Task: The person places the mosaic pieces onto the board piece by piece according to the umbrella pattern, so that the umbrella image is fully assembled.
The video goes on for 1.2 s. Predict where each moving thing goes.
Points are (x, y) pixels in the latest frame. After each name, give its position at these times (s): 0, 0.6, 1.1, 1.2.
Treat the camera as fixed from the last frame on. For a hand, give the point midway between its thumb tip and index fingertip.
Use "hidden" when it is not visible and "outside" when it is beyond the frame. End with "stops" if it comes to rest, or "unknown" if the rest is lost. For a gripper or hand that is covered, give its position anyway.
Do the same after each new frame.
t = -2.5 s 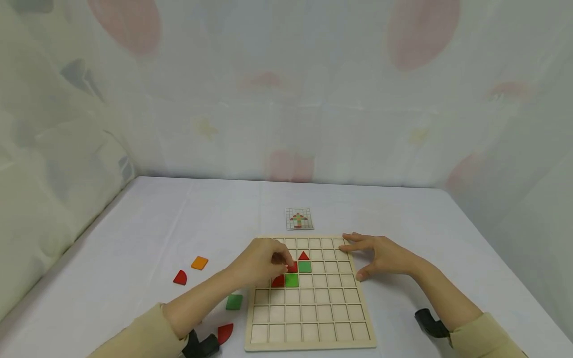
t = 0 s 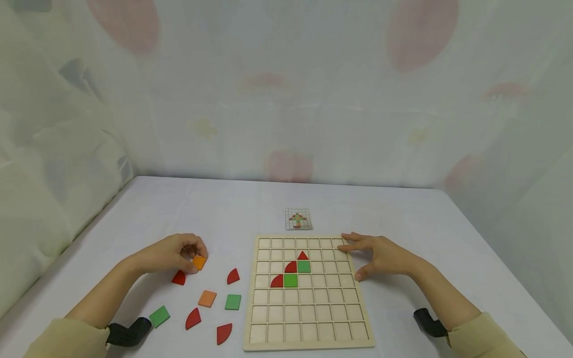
orange square tile: (199, 263) (201, 260) (229, 258) (237, 260)
left hand: (194, 266) (195, 263) (223, 256) (231, 260)

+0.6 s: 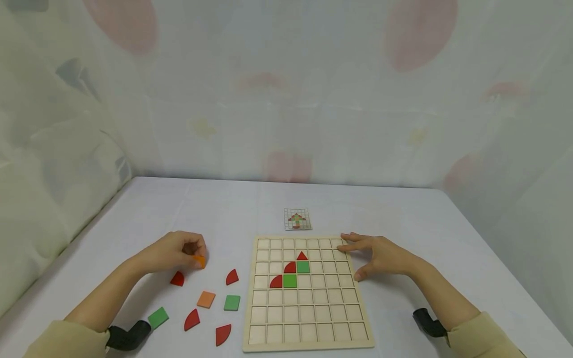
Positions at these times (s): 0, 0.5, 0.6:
orange square tile: (200, 261) (228, 258) (236, 260)
left hand: (194, 263) (222, 257) (230, 260)

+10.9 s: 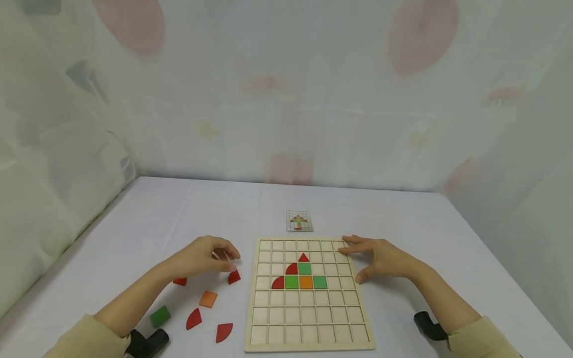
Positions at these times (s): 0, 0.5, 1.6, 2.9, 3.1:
red quarter-circle tile: (234, 276) (234, 276) (234, 275) (247, 264) (259, 261)
left hand: (230, 266) (229, 278) (227, 278) (238, 266) (251, 263)

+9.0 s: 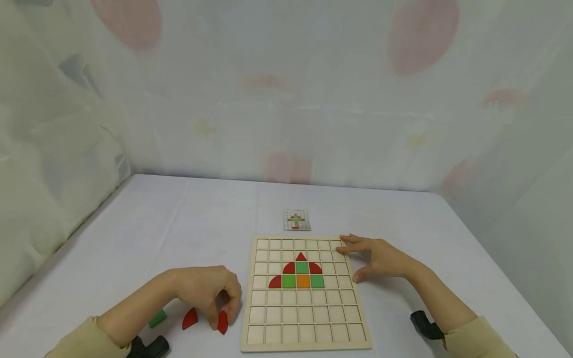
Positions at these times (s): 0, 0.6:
red quarter-circle tile: (223, 322) (240, 305)
left hand: (216, 329) (235, 311)

